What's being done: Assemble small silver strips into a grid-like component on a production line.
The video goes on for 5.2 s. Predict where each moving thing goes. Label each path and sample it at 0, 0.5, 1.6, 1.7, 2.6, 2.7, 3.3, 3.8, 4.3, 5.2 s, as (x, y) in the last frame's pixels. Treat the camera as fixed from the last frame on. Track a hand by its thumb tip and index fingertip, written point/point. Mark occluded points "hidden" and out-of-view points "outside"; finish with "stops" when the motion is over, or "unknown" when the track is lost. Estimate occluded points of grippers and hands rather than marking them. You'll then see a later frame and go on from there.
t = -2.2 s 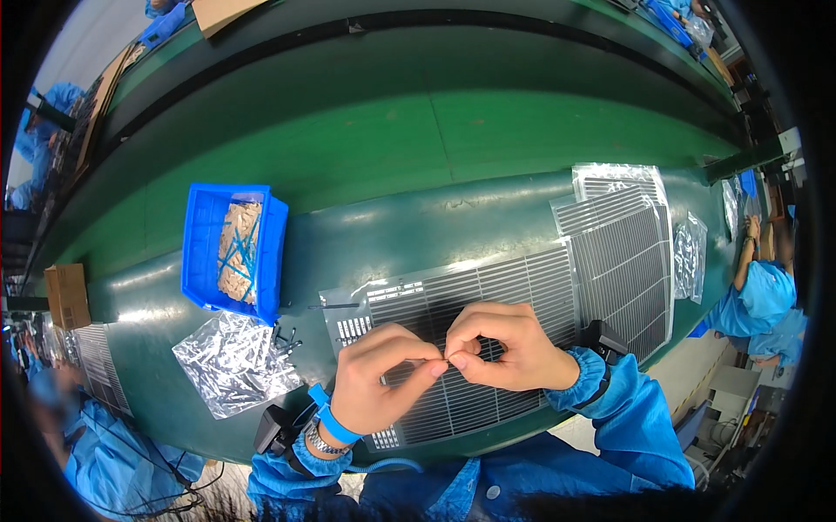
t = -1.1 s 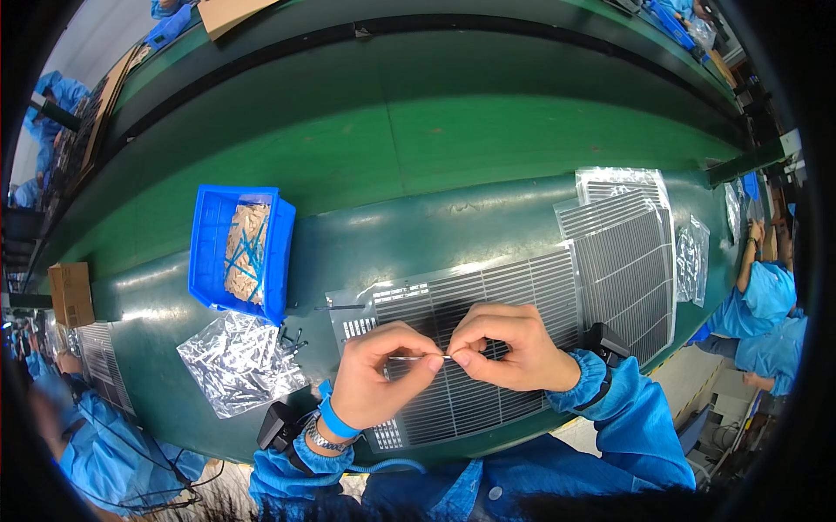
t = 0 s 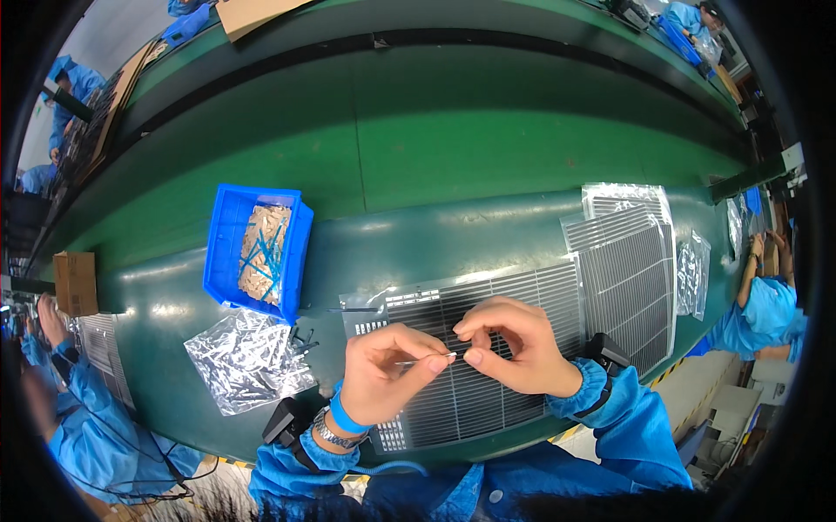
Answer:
thin silver strip: (426, 360) (442, 361) (483, 341) (477, 338) (428, 320) (428, 322) (422, 334) (420, 335) (425, 320) (427, 322)
left hand: (440, 363)/(433, 360) (444, 370)/(436, 353) (338, 349)/(340, 332) (392, 366)/(392, 339) (404, 367)/(400, 355) (401, 359)/(393, 339) (398, 352)/(398, 332) (393, 347)/(393, 331) (381, 360)/(388, 341) (388, 354)/(388, 344)
right hand: (463, 353)/(457, 333) (470, 361)/(467, 348) (510, 336)/(511, 321) (505, 334)/(504, 318) (450, 325)/(447, 309) (449, 329)/(447, 310) (444, 340)/(443, 322) (442, 344)/(438, 325) (450, 331)/(449, 307) (451, 330)/(450, 312)

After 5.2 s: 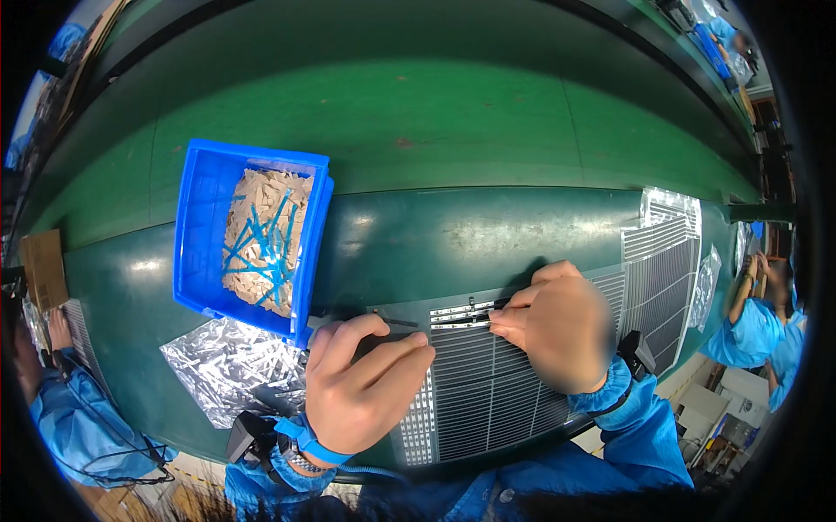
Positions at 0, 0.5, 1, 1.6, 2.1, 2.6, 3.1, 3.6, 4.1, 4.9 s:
left hand: (418, 363)/(422, 354) (419, 361)/(423, 354) (419, 361)/(423, 354) (411, 366)/(428, 343) (412, 365)/(432, 334) (416, 364)/(431, 331) (427, 369)/(444, 333) (430, 370)/(445, 329) stops
right hand: (490, 335)/(494, 317) (490, 332)/(495, 316) (490, 332)/(494, 316) (489, 330)/(494, 315) (488, 331)/(493, 315) (487, 331)/(492, 315) (486, 330)/(491, 315) (486, 331)/(490, 317) (482, 328)/(490, 312) (499, 316)/(497, 303)

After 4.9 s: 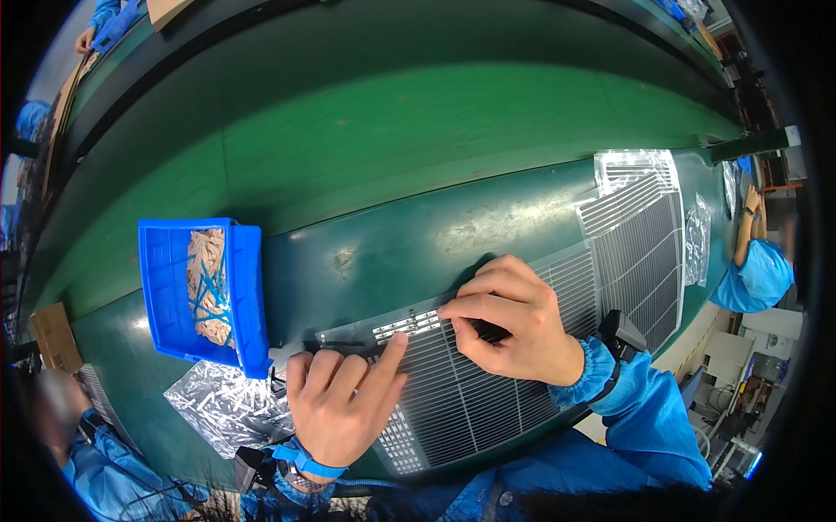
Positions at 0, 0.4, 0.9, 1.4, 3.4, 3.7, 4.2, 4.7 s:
left hand: (394, 381)/(399, 339) (393, 383)/(400, 340) (392, 377)/(402, 337) (390, 366)/(398, 336) (451, 371)/(441, 351) (442, 366)/(437, 354) (429, 360)/(424, 355) (433, 362)/(428, 356)
right hand: (456, 322)/(447, 311) (443, 327)/(444, 311) (443, 323)/(448, 310) (441, 317)/(445, 304) (464, 374)/(471, 355) (461, 366)/(465, 347) (466, 354)/(464, 342) (465, 359)/(460, 349)

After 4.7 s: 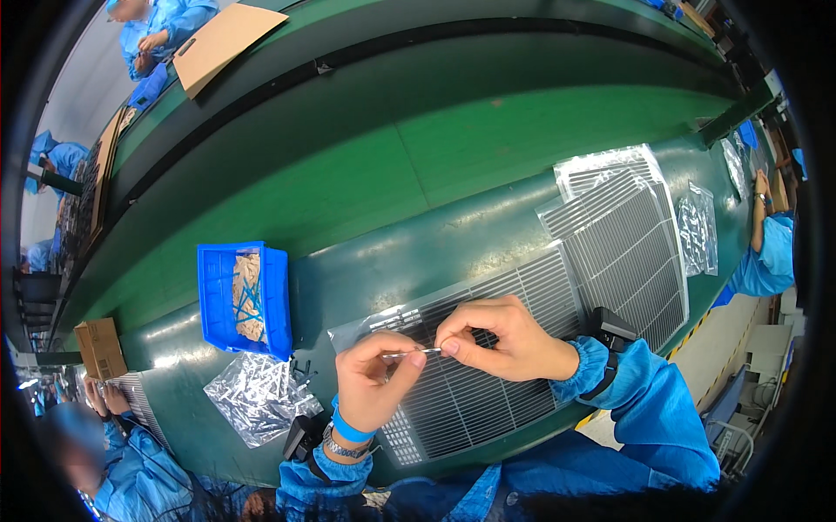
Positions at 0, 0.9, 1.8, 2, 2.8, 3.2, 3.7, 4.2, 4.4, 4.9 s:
thin silver strip: (413, 352) (435, 371) (434, 359) (456, 345) (409, 337) (417, 341) stops
left hand: (423, 356)/(418, 350) (447, 383)/(434, 379) (407, 383)/(400, 375) (255, 347)/(246, 342) (380, 364)/(378, 355) (382, 373)/(380, 363) stops
right hand: (444, 349)/(441, 342) (439, 361)/(432, 359) (465, 357)/(459, 340) (486, 344)/(486, 327) (437, 336)/(432, 326) stops

